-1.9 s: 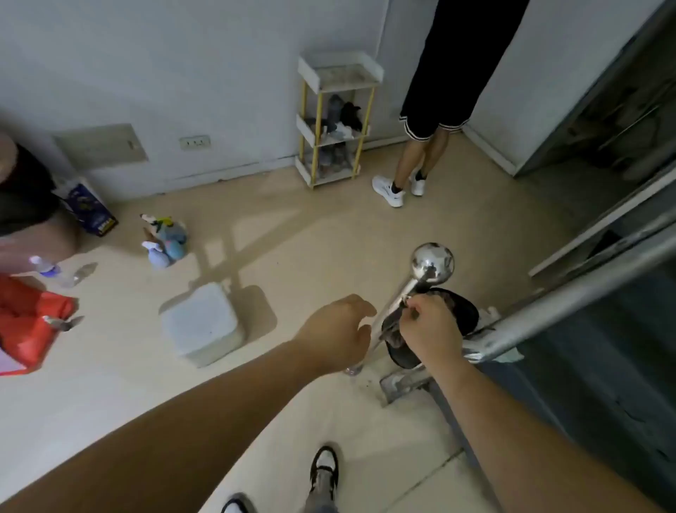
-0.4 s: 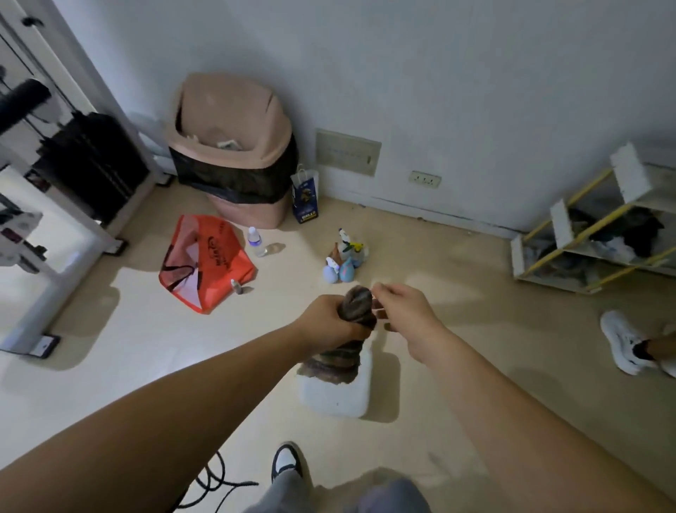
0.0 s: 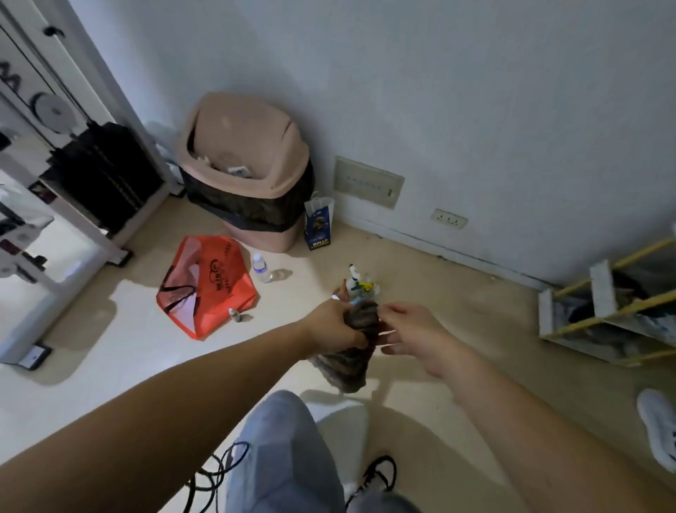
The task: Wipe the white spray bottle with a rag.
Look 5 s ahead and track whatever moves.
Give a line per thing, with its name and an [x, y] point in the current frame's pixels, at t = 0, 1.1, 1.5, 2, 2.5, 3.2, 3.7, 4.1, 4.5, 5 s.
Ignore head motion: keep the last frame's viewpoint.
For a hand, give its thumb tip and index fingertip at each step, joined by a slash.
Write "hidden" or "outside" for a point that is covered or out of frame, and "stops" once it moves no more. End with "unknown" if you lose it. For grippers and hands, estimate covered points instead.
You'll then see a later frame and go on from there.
brown striped rag: [349, 354] [351, 324] [322, 330] [324, 322] [322, 315] [359, 288] [360, 277] [384, 268] [397, 262] [387, 280]
pale white-blue spray bottle with white trigger: [336, 299] [336, 299] [336, 308] [338, 309] [340, 308] [391, 287] [386, 281] [390, 289] [387, 290] [394, 292]
left hand: [364, 342]/[364, 334] [353, 313]/[349, 319] [334, 312]/[330, 320] [325, 304]/[323, 315] [327, 297]/[326, 303] [372, 267]/[368, 273] [374, 250]/[375, 257] [385, 263]/[388, 264] [397, 266]/[398, 261] [391, 258]/[393, 267]
right hand: [379, 309]/[370, 315] [352, 304]/[358, 308] [341, 309]/[344, 308] [336, 307]/[339, 308] [344, 299]/[345, 305] [396, 275]/[395, 273] [391, 269]/[389, 265] [391, 266]/[391, 266] [394, 270]/[391, 266] [390, 270]/[388, 271]

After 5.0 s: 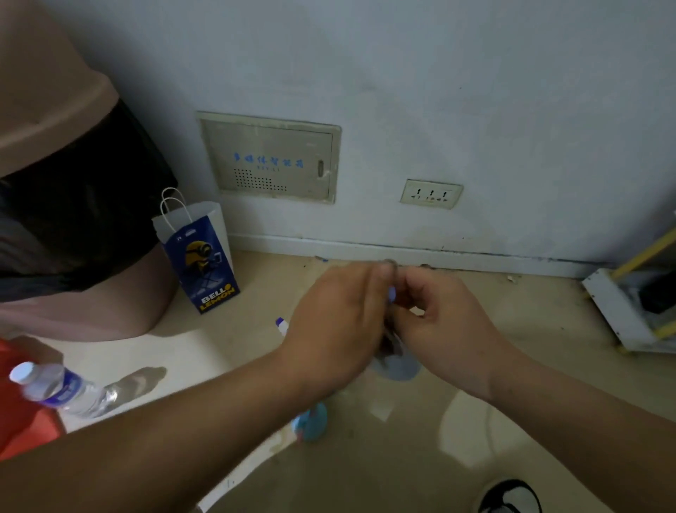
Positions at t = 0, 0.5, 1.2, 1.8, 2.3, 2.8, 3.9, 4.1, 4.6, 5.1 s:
brown striped rag: [387, 341] [322, 324] [369, 247] [349, 234] [363, 256] [346, 367] [393, 315] [357, 314] [378, 317] [368, 321]
pale white-blue spray bottle with white trigger: [396, 360] [362, 341] [359, 373] [348, 375] [356, 387] [386, 387] [387, 378] [383, 357] [392, 339] [394, 330]
left hand: [381, 261]/[389, 291] [316, 240]/[344, 254] [377, 273]/[375, 239] [352, 253]/[372, 255] [372, 271]/[371, 293] [364, 276]/[361, 306] [386, 264]/[392, 293] [347, 276]/[374, 307] [370, 304]/[381, 318] [370, 309]/[379, 299]
right hand: [383, 303]/[379, 308] [386, 279]/[376, 276] [386, 282]/[371, 281] [385, 279]/[375, 286] [383, 300]/[371, 307] [380, 310]/[372, 314] [386, 303]/[378, 308] [412, 273]/[400, 276] [417, 262]/[408, 270] [429, 254]/[419, 263]

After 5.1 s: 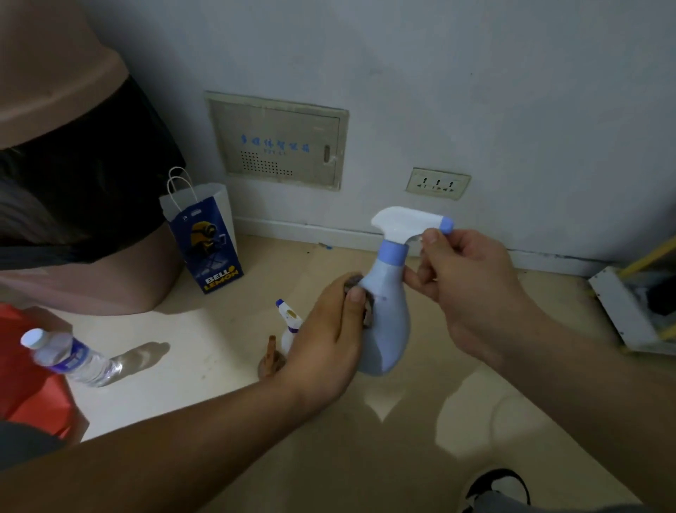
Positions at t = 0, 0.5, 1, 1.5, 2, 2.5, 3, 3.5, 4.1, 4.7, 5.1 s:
brown striped rag: [361, 299] [369, 306] [390, 336] [332, 331] [387, 343] [385, 320] [369, 297] [380, 311] [368, 316] [389, 305] [361, 286]
pale white-blue spray bottle with white trigger: [386, 307] [384, 308] [355, 345] [372, 348] [392, 345] [380, 346] [387, 325] [389, 338] [382, 336] [407, 286] [401, 293]
left hand: [363, 287]/[374, 279] [365, 288]/[377, 288] [367, 266]/[382, 293] [354, 279]/[378, 295] [384, 296]/[397, 298] [379, 299]/[401, 307] [364, 299]/[376, 307] [366, 310]/[380, 319] [355, 306]/[372, 314] [390, 310]/[398, 299] [371, 304]/[377, 277]
right hand: [424, 235]/[414, 243] [407, 242]/[403, 256] [412, 248]/[407, 239] [390, 272]/[391, 269] [399, 260]/[407, 268] [402, 264]/[418, 273] [420, 258]/[431, 270] [408, 266]/[423, 278] [389, 276]/[408, 286] [410, 263]/[415, 274] [434, 249]/[429, 268]

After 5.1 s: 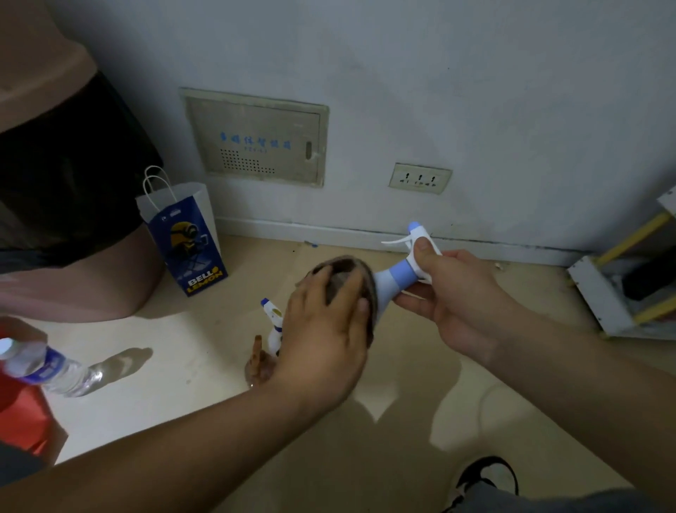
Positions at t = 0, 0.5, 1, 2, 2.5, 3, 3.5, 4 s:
brown striped rag: [343, 279] [336, 285] [357, 340] [348, 279] [357, 289] [331, 335] [322, 282] [347, 293]
pale white-blue spray bottle with white trigger: [384, 286] [371, 280] [370, 278] [392, 271] [396, 269] [359, 289] [375, 285] [376, 276]
left hand: [354, 297]/[359, 270] [339, 280]/[349, 262] [337, 275]/[351, 284] [366, 300]/[366, 303] [359, 311]/[367, 295] [321, 297]/[329, 290] [360, 294]/[370, 281] [355, 297]/[322, 252]
right hand: [416, 240]/[412, 260] [425, 233]/[415, 251] [402, 246]/[405, 241] [368, 282]/[365, 273] [374, 277]/[366, 273] [401, 259]/[400, 247] [391, 260]/[388, 260] [389, 259]/[383, 253]

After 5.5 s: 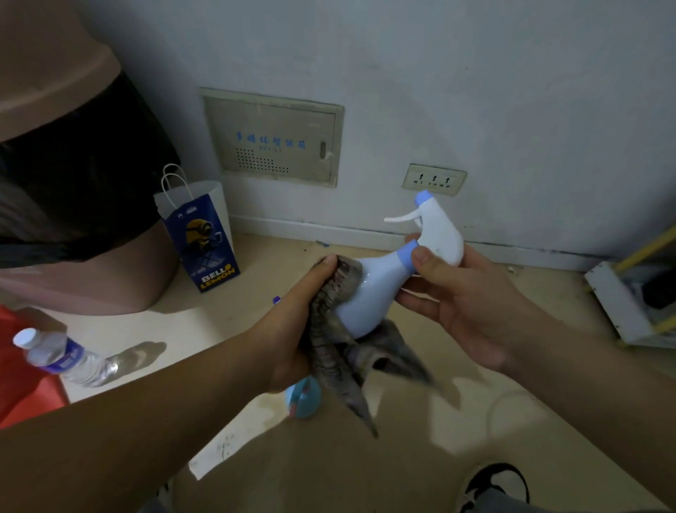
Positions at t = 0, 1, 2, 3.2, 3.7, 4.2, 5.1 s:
brown striped rag: [338, 338] [390, 258] [349, 352] [346, 306] [351, 295] [357, 381] [399, 378]
pale white-blue spray bottle with white trigger: [375, 288] [393, 375] [387, 327] [396, 299] [355, 349] [404, 332] [459, 355]
left hand: [336, 261]/[368, 294] [395, 314]/[404, 263] [387, 287]/[404, 284] [383, 306]/[388, 325] [364, 299]/[366, 323] [352, 351]/[360, 349] [409, 358]/[407, 354]
right hand: [415, 253]/[405, 245] [389, 288]/[371, 274] [388, 281]/[377, 272] [392, 301]/[383, 316] [399, 296]/[387, 300] [465, 293]/[458, 308] [475, 335]/[476, 338]

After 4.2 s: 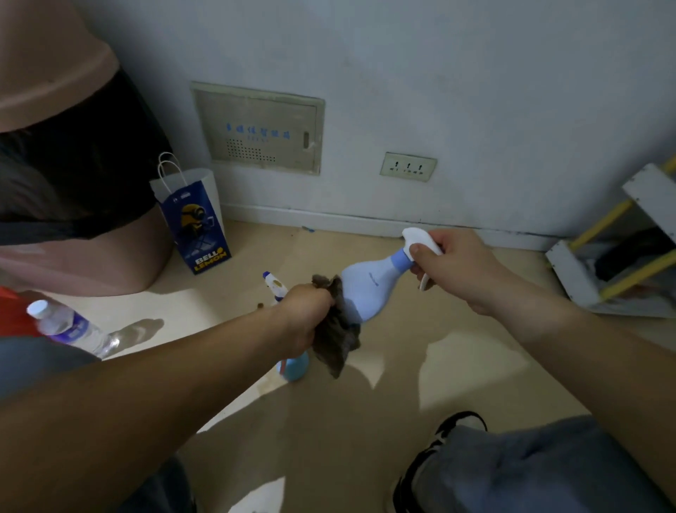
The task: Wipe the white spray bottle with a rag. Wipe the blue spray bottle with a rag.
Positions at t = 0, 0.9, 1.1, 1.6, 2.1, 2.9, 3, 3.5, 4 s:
brown striped rag: [335, 328] [374, 334] [386, 334] [366, 346] [285, 411] [247, 389] [250, 388] [294, 300] [309, 272]
pale white-blue spray bottle with white trigger: [372, 283] [430, 317] [434, 314] [440, 310] stops
blue spray bottle with pink trigger: [295, 366] [295, 366] [295, 366] [295, 366] [295, 366] [297, 346] [305, 344] [341, 306] [345, 300]
left hand: [330, 303]/[337, 303] [382, 318]/[381, 315] [394, 320]/[395, 319] [369, 331]/[374, 341] [291, 379]/[295, 385] [257, 372]/[250, 370] [263, 368]/[253, 362] [302, 257]/[309, 262] [317, 226]/[326, 239]
right hand: [418, 248]/[414, 262] [442, 301]/[443, 305] [448, 297]/[449, 297] [391, 291]/[392, 288] [313, 358]/[316, 360] [303, 346]/[302, 338] [311, 343]/[310, 334] [344, 303]/[341, 290] [345, 293]/[336, 286]

